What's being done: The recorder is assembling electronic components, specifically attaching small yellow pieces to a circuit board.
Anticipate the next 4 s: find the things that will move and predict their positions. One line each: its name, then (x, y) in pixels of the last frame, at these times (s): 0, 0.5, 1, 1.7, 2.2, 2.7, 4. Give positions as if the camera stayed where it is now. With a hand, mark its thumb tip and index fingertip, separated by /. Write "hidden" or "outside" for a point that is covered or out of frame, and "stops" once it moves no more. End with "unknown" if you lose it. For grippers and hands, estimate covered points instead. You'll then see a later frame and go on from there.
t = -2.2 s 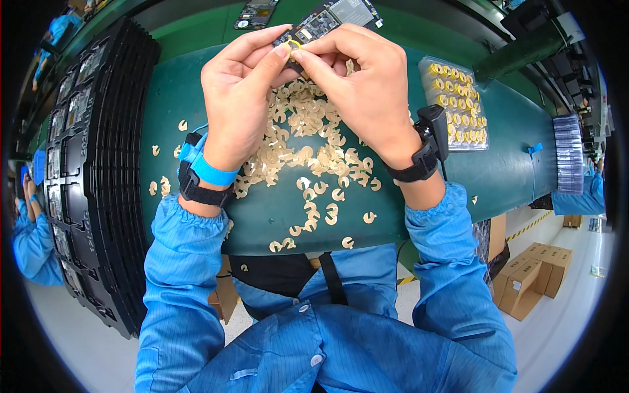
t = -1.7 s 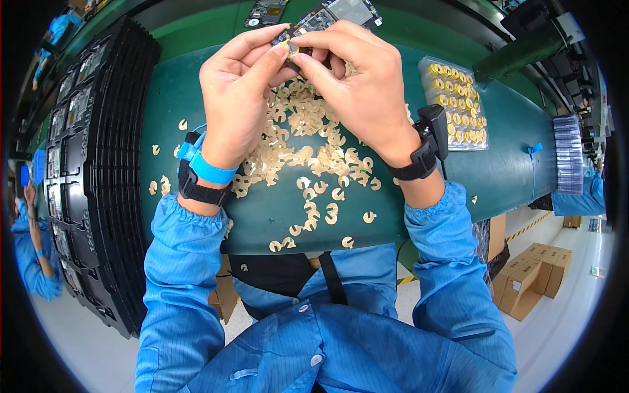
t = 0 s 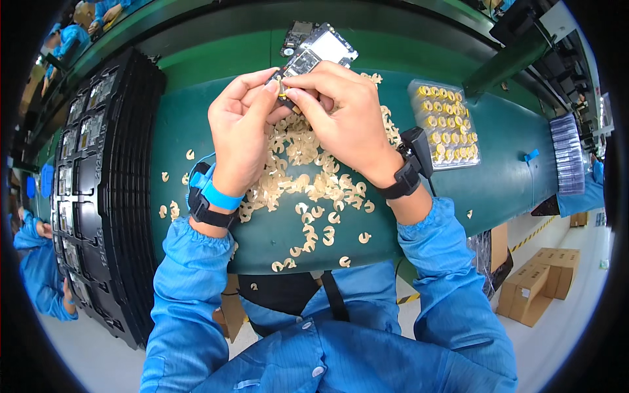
black circuit board: (313, 61) (312, 55) (287, 34) (271, 22) (380, 36) stops
black circuit board: (298, 37) (298, 37) (298, 37) (298, 37) (308, 32) (143, 84) (309, 84)
small yellow ring: (280, 88) (280, 89) (255, 73) (260, 42) (374, 48) stops
left hand: (270, 85)/(277, 71) (270, 86)/(275, 70) (269, 83)/(271, 67) (271, 83)/(272, 69) (278, 87)/(286, 79) (297, 86)/(310, 84) (290, 97)/(304, 95)
right hand: (298, 95)/(297, 88) (300, 96)/(293, 88) (315, 72)/(328, 71) (323, 30)/(334, 32) (343, 36)/(359, 16) (325, 63)/(340, 31) (438, 98)/(429, 87)

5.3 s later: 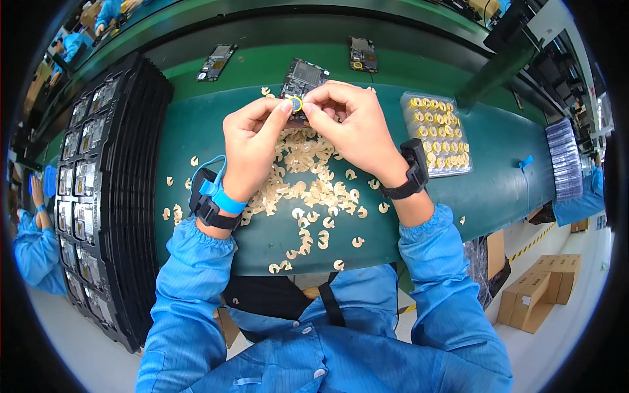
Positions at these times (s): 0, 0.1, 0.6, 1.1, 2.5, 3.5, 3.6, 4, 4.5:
black circuit board: (303, 86) (303, 86) (294, 84) (303, 86) (312, 97) (306, 85) (307, 83) (318, 80) (321, 79)
left hand: (289, 105)/(300, 107) (287, 105)/(298, 105) (291, 106)/(294, 103) (294, 115)/(301, 112) (287, 108)/(300, 113) (288, 114)/(296, 115) (290, 114)/(297, 115) (294, 114)/(302, 106) (286, 104)/(302, 94)

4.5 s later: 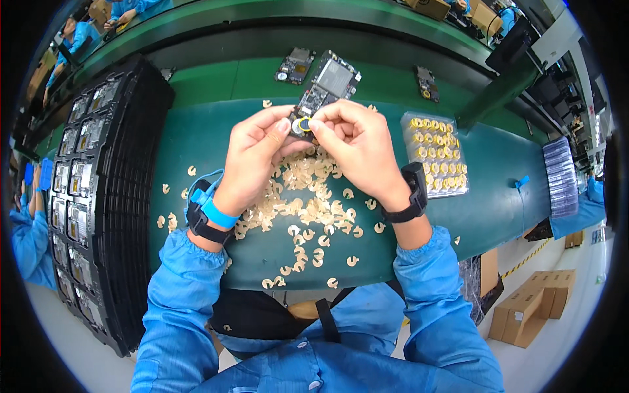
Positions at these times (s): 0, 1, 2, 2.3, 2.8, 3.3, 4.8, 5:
black circuit board: (323, 95) (325, 97) (326, 91) (325, 90) (326, 91) (318, 88) (344, 68) (344, 68)
black circuit board: (295, 66) (295, 66) (295, 66) (295, 66) (295, 66) (295, 66) (392, 63) (346, 75)
small yellow ring: (306, 125) (300, 130) (298, 126) (295, 125) (292, 126) (290, 123) (347, 81) (347, 81)
left hand: (287, 119)/(303, 109) (284, 117)/(303, 108) (295, 127)/(303, 107) (293, 123)/(302, 105) (293, 125)/(302, 107) (289, 119)/(297, 104) (288, 124)/(296, 120) (301, 124)/(307, 113)
right hand: (315, 127)/(316, 126) (311, 129)/(312, 130) (311, 130)/(316, 129) (309, 128)/(314, 127) (307, 135)/(306, 124) (312, 130)/(307, 117) (376, 67)/(401, 51) (351, 86)/(388, 59)

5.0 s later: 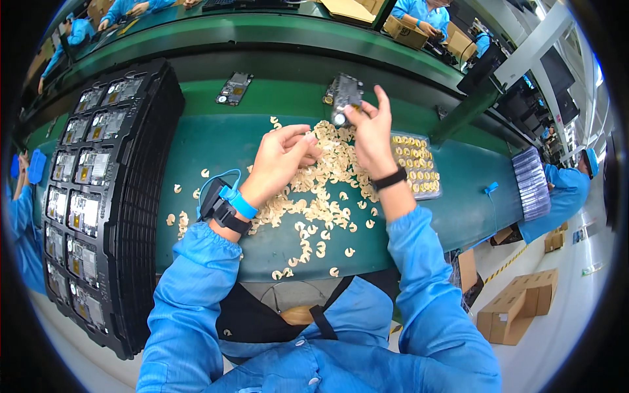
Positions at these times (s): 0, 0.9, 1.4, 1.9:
black circuit board: (345, 99) (317, 119) (313, 119) (314, 123)
small yellow ring: hidden (421, 162) (420, 157) (396, 140)
left hand: (309, 137)/(311, 129) (296, 129)/(301, 120) (299, 134)/(300, 117) (298, 132)/(309, 130)
right hand: (346, 109)/(376, 87) (424, 166)/(426, 159) (424, 164)/(426, 162) (406, 144)/(406, 144)

